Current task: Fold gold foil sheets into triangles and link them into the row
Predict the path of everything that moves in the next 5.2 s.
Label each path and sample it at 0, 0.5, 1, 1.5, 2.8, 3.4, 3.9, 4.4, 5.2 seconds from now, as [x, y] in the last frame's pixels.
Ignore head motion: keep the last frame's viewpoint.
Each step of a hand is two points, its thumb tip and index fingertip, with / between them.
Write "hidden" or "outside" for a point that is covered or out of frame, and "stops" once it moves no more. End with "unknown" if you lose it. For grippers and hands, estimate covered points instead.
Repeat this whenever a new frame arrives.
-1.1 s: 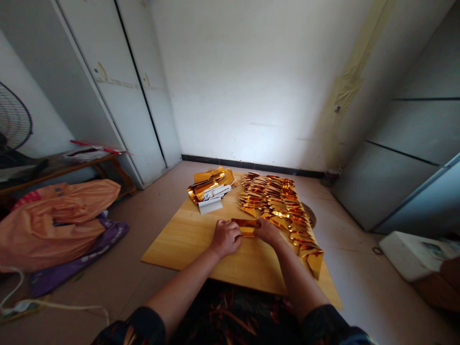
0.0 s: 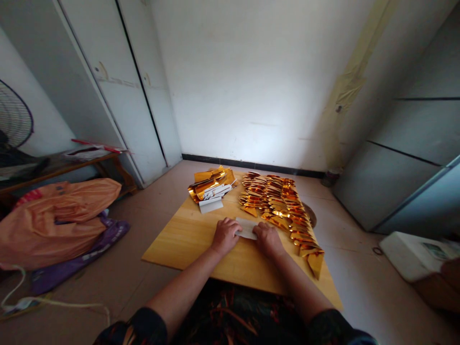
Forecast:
left hand: [235, 234]/[241, 232] [234, 241]/[240, 239] [236, 245]/[240, 241] [240, 235]/[240, 237] [239, 237]/[245, 234] [236, 236]/[244, 232] [235, 236]/[242, 232] [232, 239]/[244, 228] [235, 241]/[245, 235]
right hand: [259, 234]/[254, 235] [257, 240]/[255, 241] [249, 238]/[244, 234] [255, 228]/[254, 223] [247, 233]/[245, 234] [254, 234]/[251, 232] [251, 236]/[251, 237] [251, 237]/[246, 232] [250, 237]/[247, 235]

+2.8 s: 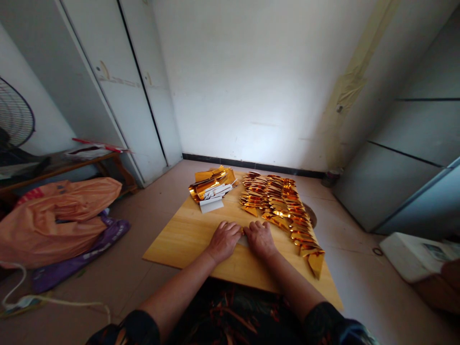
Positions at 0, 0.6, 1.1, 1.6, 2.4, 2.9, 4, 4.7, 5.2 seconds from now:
right hand: [247, 233]/[246, 234] [254, 234]/[251, 232] [252, 236]/[251, 237] [251, 237]/[247, 232] [250, 237]/[247, 235] [248, 233]/[240, 227] [249, 233]/[243, 225] [258, 239]/[250, 231] [257, 234]/[252, 234]

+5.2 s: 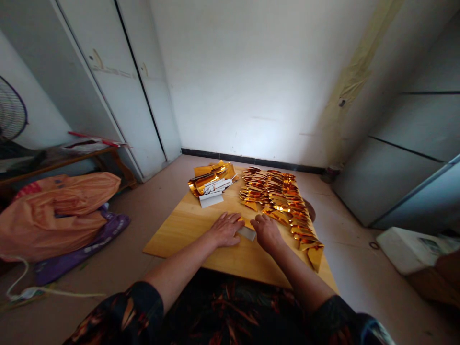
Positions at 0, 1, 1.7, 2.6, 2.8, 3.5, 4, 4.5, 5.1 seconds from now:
left hand: [238, 239]/[245, 225] [237, 239]/[245, 224] [238, 240]/[245, 224] [246, 237]/[250, 235] [247, 238]/[250, 234] [246, 230]/[249, 231] [244, 232]/[245, 235] [244, 231]/[248, 233] [241, 232]/[250, 234]
right hand: [257, 228]/[252, 228] [261, 227]/[255, 230] [256, 235]/[252, 233] [254, 239]/[251, 233] [253, 235]/[251, 233] [254, 230]/[254, 233] stops

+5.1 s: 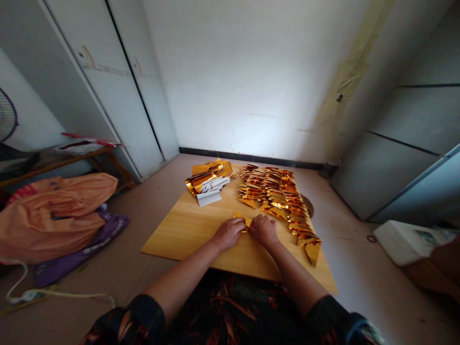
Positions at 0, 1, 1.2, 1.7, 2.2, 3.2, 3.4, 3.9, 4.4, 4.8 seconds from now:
gold foil sheet with white backing: [247, 224] [248, 224] [248, 224] [246, 223] [247, 224] [238, 221] stops
left hand: [239, 230]/[248, 231] [240, 235]/[245, 237] [239, 236]/[244, 238] [238, 236]/[244, 238] [245, 233]/[243, 235] [235, 232]/[237, 235] [237, 240]/[239, 235] [237, 232]/[236, 236] [232, 238]/[238, 236] [230, 241]/[238, 239]
right hand: [252, 225]/[253, 228] [257, 227]/[253, 228] [257, 227]/[252, 228] [248, 229]/[252, 227] [254, 227]/[249, 227] [244, 237]/[238, 236] [245, 236]/[240, 235] [247, 234]/[241, 234] [242, 233]/[240, 233] [240, 228]/[242, 230]

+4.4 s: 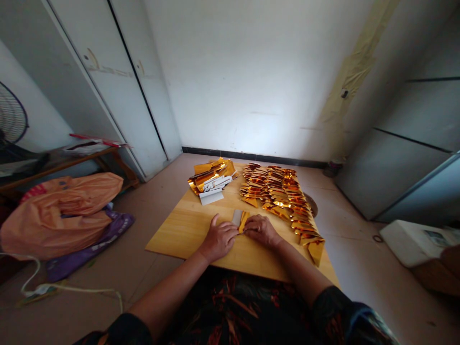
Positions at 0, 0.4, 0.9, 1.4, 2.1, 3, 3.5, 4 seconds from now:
left hand: [235, 237]/[241, 235] [233, 240]/[241, 238] [235, 242]/[241, 237] [237, 243]/[243, 237] [237, 243]/[242, 238] [229, 222]/[230, 225] [233, 225]/[234, 228] [238, 227]/[235, 231]

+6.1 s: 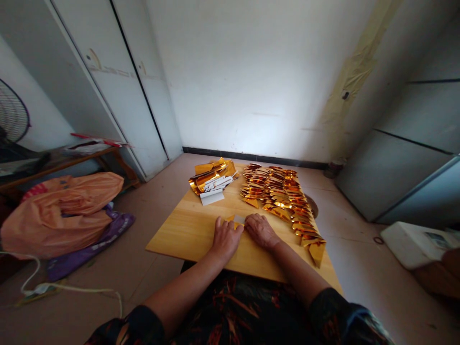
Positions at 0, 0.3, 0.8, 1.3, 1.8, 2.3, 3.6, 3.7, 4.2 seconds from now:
right hand: [247, 225]/[245, 227] [247, 228]/[246, 228] [246, 224]/[247, 226] [247, 223]/[247, 225] [249, 224]/[246, 223] [247, 225]/[246, 221] [239, 231]/[236, 233] stops

